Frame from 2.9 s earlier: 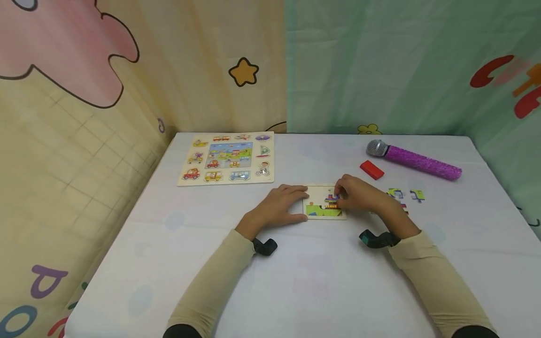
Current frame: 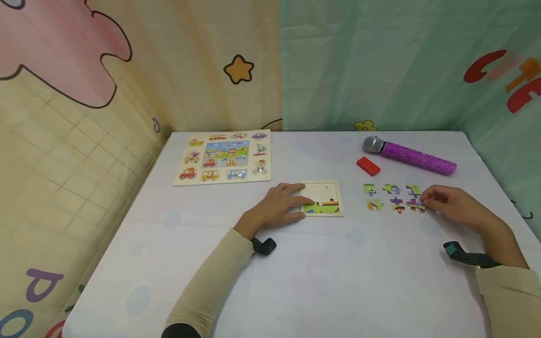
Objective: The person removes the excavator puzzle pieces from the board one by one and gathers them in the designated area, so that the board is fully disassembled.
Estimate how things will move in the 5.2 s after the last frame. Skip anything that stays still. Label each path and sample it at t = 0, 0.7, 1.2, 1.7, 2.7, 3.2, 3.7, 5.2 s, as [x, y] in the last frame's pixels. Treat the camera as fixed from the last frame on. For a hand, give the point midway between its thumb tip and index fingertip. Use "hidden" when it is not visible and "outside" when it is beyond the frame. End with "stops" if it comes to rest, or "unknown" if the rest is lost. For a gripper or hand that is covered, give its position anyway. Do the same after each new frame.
right hand: [423, 202] [424, 201] [424, 201] [421, 208] [319, 203] [314, 208] stops

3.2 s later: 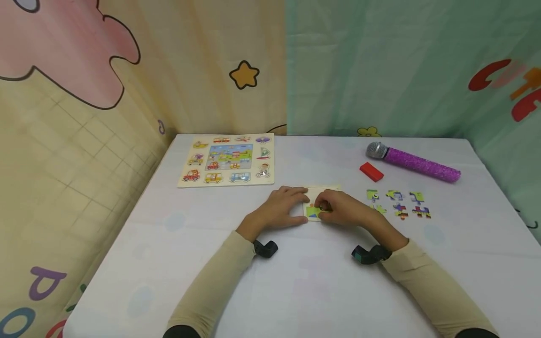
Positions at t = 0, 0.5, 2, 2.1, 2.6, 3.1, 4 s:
green corner jigsaw piece with blue patch: [313, 211] [313, 211] [312, 211] [312, 211] [314, 206] [335, 195] [379, 223]
right hand: [317, 213] [315, 213] [315, 211] [315, 209] [314, 199] [337, 190] [383, 221]

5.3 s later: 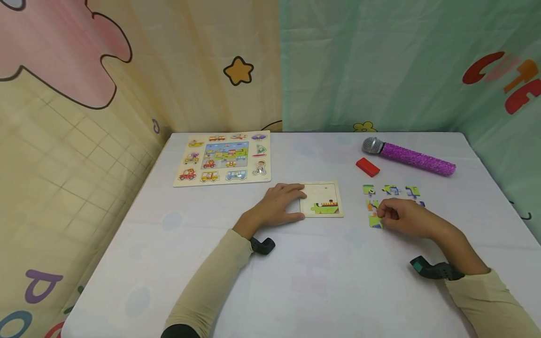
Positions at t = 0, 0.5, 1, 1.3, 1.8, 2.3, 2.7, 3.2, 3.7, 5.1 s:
green edge jigsaw piece with dark marks: [320, 209] [320, 209] [320, 209] [320, 209] [320, 209] [320, 209] [320, 209] [320, 208] [319, 207] [398, 224]
right hand: [382, 222] [382, 222] [382, 220] [382, 220] [372, 211] [324, 206] [326, 210] [325, 209] [322, 205] [401, 222]

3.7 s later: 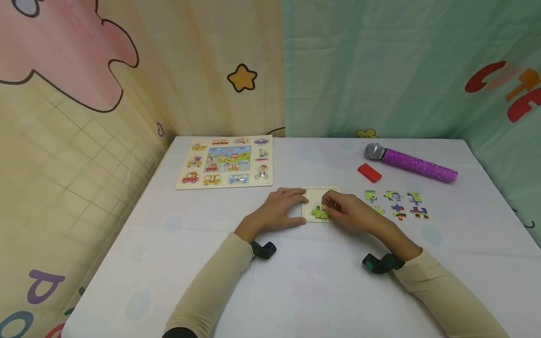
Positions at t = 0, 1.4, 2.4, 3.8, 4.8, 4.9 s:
green edge jigsaw piece with dark marks: [320, 212] [399, 231] stops
right hand: [324, 210] [402, 228] [405, 231] [386, 212] [335, 214] [336, 216]

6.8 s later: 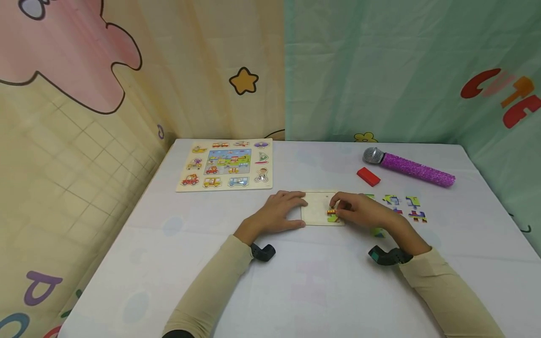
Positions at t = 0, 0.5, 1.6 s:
green and orange corner jigsaw piece: [333, 215] [334, 216] [417, 222]
right hand: [333, 212] [334, 216] [416, 224]

